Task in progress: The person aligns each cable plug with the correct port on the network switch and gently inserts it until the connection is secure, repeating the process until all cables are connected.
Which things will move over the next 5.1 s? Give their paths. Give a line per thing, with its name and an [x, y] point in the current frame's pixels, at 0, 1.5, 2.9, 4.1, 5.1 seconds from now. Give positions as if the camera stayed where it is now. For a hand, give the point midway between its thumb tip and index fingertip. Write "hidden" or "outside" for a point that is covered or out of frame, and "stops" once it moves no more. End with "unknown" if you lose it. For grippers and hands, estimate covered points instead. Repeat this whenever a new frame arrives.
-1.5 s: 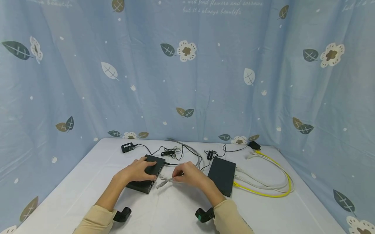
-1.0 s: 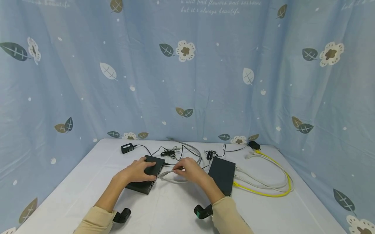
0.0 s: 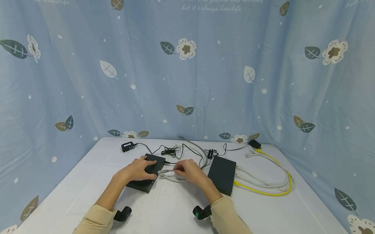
dark grey network cable: [202, 159] [203, 159] [209, 162] stops

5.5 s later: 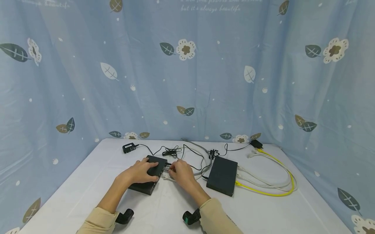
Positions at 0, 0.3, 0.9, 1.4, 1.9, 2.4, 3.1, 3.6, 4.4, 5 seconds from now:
right hand: [168, 171] [168, 172] [169, 172] [169, 173] [168, 173] [168, 172] [168, 174] [166, 183] stops

